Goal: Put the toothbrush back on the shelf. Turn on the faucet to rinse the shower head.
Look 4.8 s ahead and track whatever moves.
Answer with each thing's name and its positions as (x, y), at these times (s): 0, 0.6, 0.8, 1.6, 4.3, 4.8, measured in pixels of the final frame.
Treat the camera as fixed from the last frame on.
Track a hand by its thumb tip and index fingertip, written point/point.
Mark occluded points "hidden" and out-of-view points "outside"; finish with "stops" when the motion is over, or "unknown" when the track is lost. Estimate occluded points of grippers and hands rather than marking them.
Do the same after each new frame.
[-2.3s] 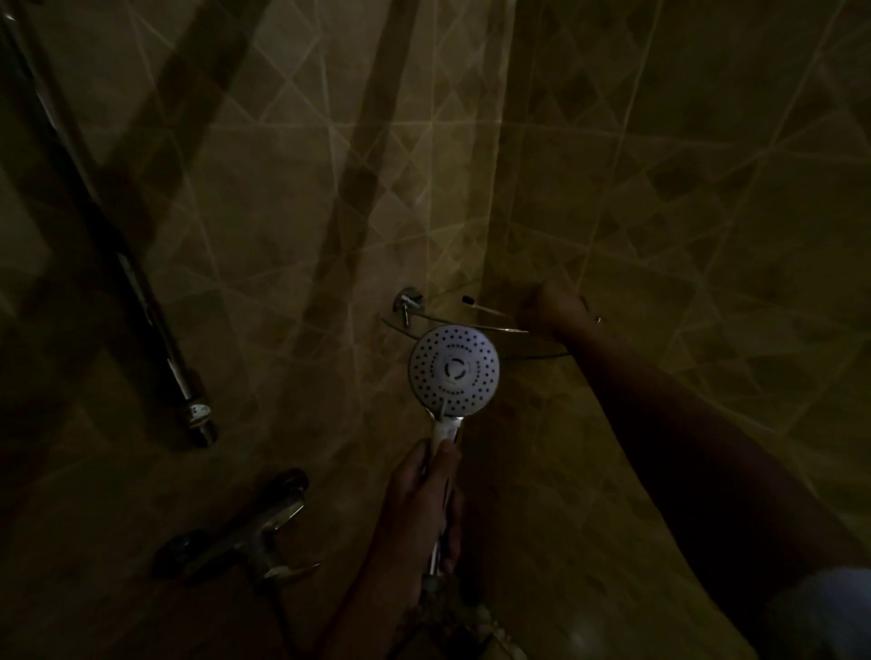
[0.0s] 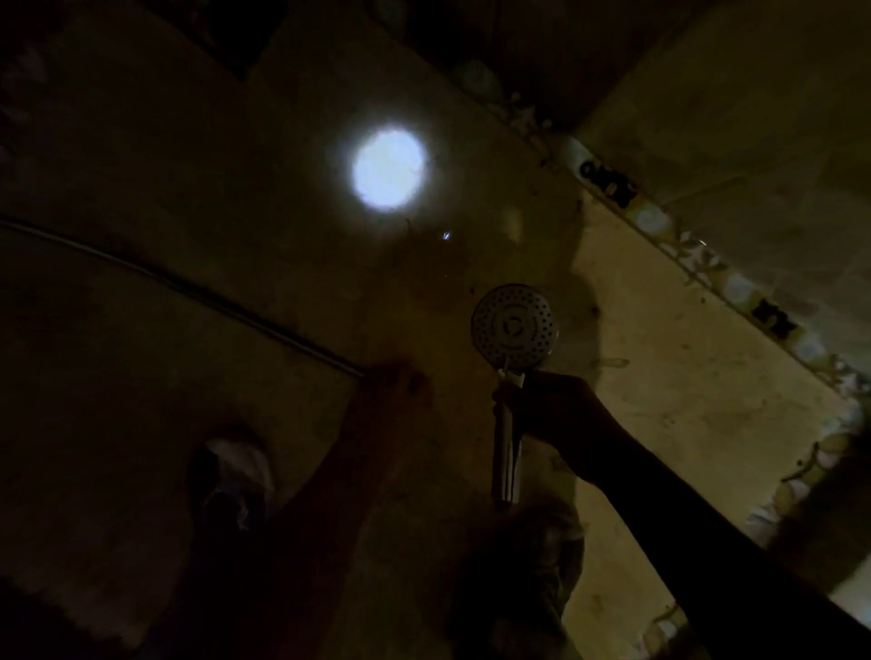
chrome handheld shower head: (513, 354) (429, 351) hidden hidden hidden hidden
flexible metal shower hose: (191, 291) outside outside hidden hidden hidden
left hand: (435, 397)/(406, 381) (244, 353)/(234, 351) unknown
right hand: (502, 386)/(504, 398) (404, 432)/(406, 421) unknown

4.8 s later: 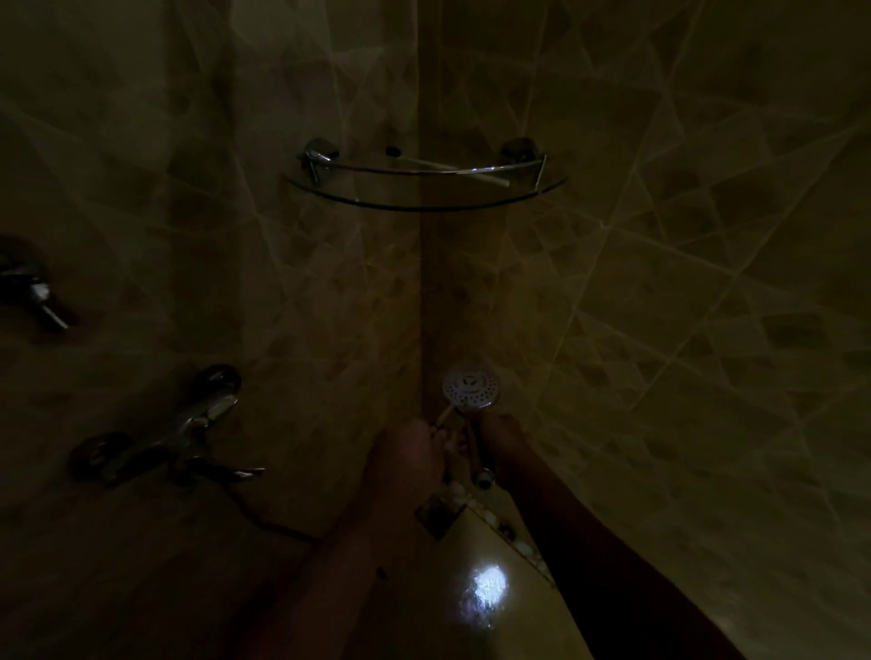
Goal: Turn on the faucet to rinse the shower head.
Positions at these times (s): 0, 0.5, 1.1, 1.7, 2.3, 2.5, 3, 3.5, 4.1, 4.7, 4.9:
chrome handheld shower head: hidden (456, 391) (458, 359) (592, 299) outside outside outside outside outside outside hidden
flexible metal shower hose: (299, 535) (327, 576) (263, 575) (290, 569) outside outside outside outside outside outside outside
left hand: (444, 427)/(426, 454) (336, 448)/(329, 457) (296, 458)/(288, 453) (481, 495)/(483, 502) outside outside outside outside outside outside outside

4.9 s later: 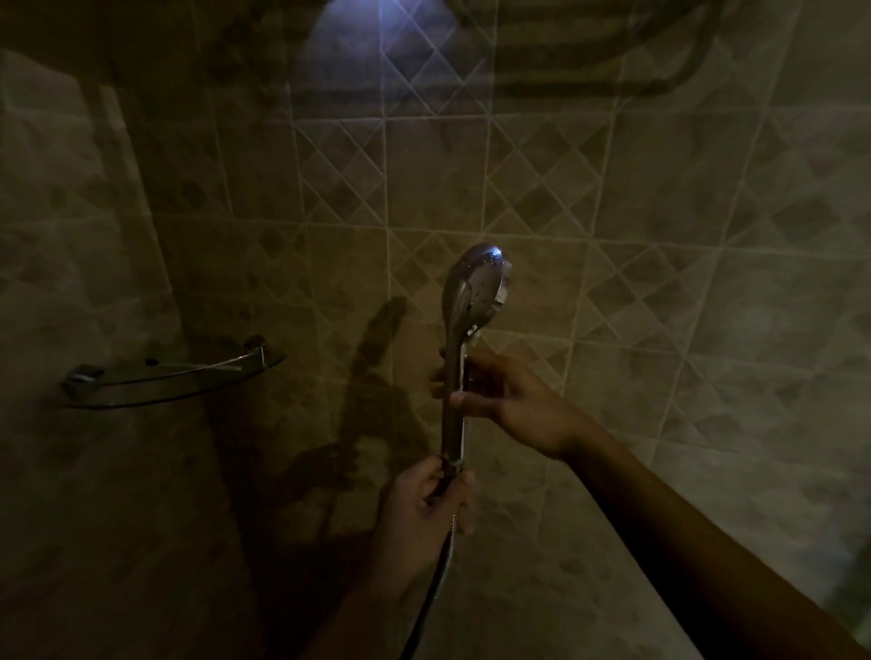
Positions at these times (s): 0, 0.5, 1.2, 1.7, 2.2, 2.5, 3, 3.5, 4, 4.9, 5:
right hand: (452, 397)/(437, 367) (452, 399)/(448, 372) (457, 405)/(445, 366) (455, 406)/(451, 367) (452, 405)/(463, 376) (463, 403)/(460, 368) (453, 401)/(451, 358) (461, 400)/(447, 377) (452, 402)/(455, 377) (457, 409)/(456, 373) (464, 408)/(452, 369)

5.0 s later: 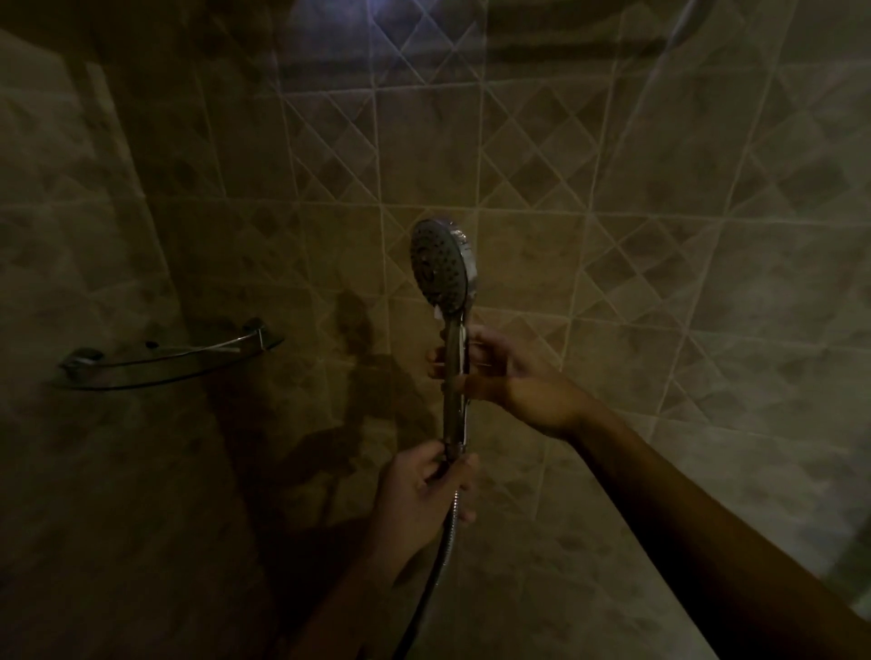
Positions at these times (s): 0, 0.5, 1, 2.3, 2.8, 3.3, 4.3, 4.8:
chrome handheld shower head: (449, 299) (446, 300) (464, 305) (423, 308) (449, 299) (455, 296) (456, 317) (341, 356)
flexible metal shower hose: (435, 577) (427, 579) (421, 589) (405, 595) (408, 593) (421, 587) (443, 610) outside
left hand: (473, 457)/(472, 466) (468, 459)/(469, 463) (464, 463)/(467, 465) (448, 468)/(454, 477) (453, 463)/(459, 468) (462, 460)/(468, 463) (507, 495)/(488, 515) unknown
right hand: (456, 385)/(445, 346) (446, 390)/(454, 354) (434, 394)/(440, 345) (434, 391)/(418, 364) (430, 390)/(431, 367) (437, 381)/(441, 360) (418, 366)/(450, 395) (339, 432)/(323, 427)

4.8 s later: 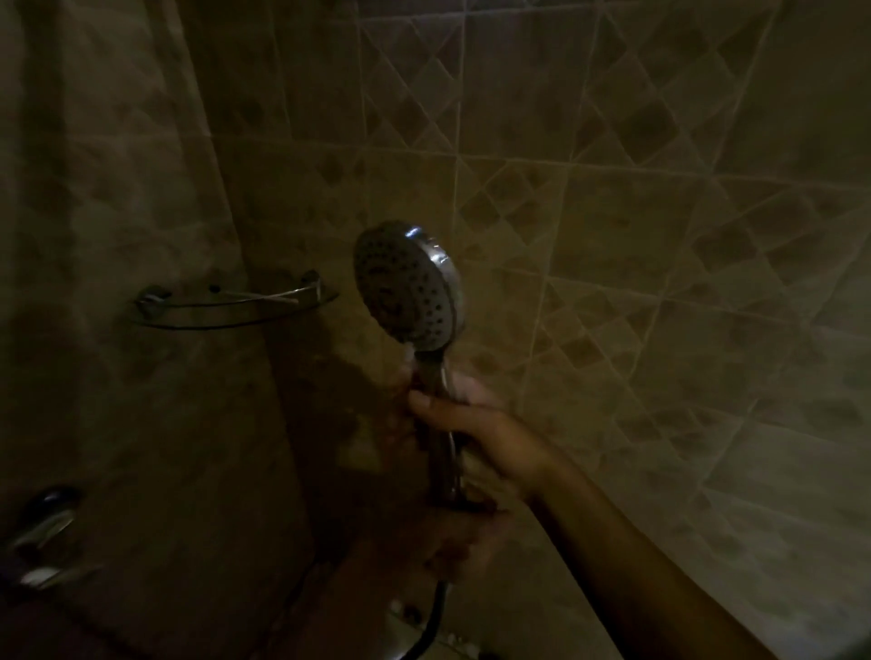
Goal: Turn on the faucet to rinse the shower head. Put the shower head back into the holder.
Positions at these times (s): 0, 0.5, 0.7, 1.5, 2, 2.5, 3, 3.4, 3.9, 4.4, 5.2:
chrome handheld shower head: (419, 320) (204, 399) (216, 416) (272, 450) (280, 457) (305, 455) (291, 457) (286, 462) (246, 458) (156, 391) outside
flexible metal shower hose: outside outside outside (220, 631) (224, 653) (234, 638) (219, 645) (213, 649) (208, 632) (80, 620) outside
chrome faucet lever: (61, 574) (61, 574) (61, 574) (57, 585) (54, 585) (51, 583) (53, 585) (48, 585) (43, 582) (43, 582) hidden
right hand: (411, 402)/(395, 395) (186, 439)/(197, 443) (205, 453)/(207, 459) (254, 474)/(256, 487) (258, 475)/(265, 488) (291, 484)/(295, 490) (281, 485)/(274, 489) (274, 492)/(267, 496) (240, 483)/(242, 478) (133, 423)/(134, 418) outside

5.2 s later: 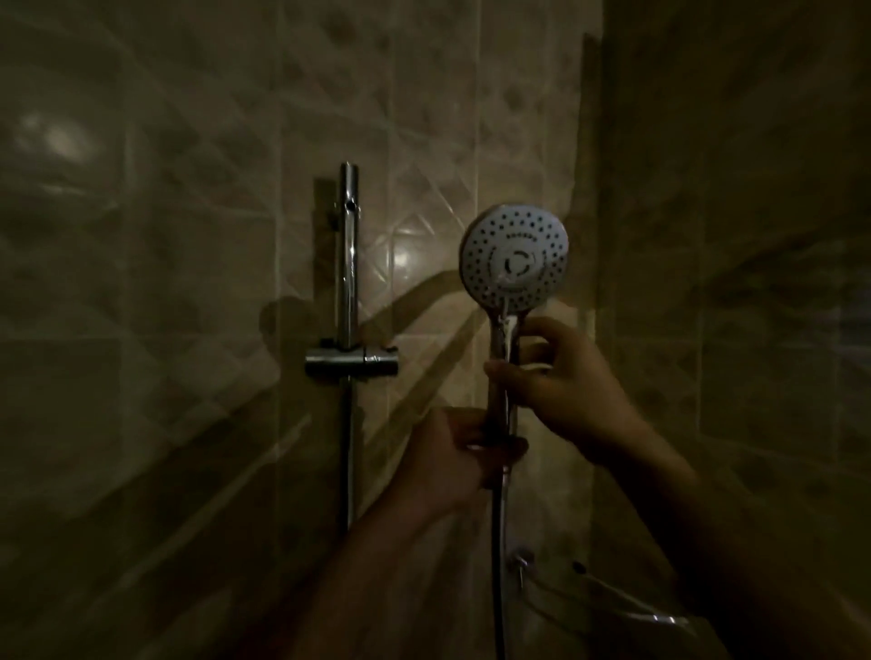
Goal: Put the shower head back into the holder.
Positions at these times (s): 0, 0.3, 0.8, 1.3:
chrome handheld shower head: (510, 291) (482, 143) (413, 182) (398, 220)
flexible metal shower hose: (499, 565) (455, 440) (405, 459) (389, 476)
left hand: (523, 446)/(514, 436) (485, 296)/(473, 288) (356, 377)/(372, 349) (352, 367)/(368, 341)
right hand: (484, 361)/(498, 335) (457, 222)/(469, 199) (395, 240)/(408, 216) (379, 277)/(396, 258)

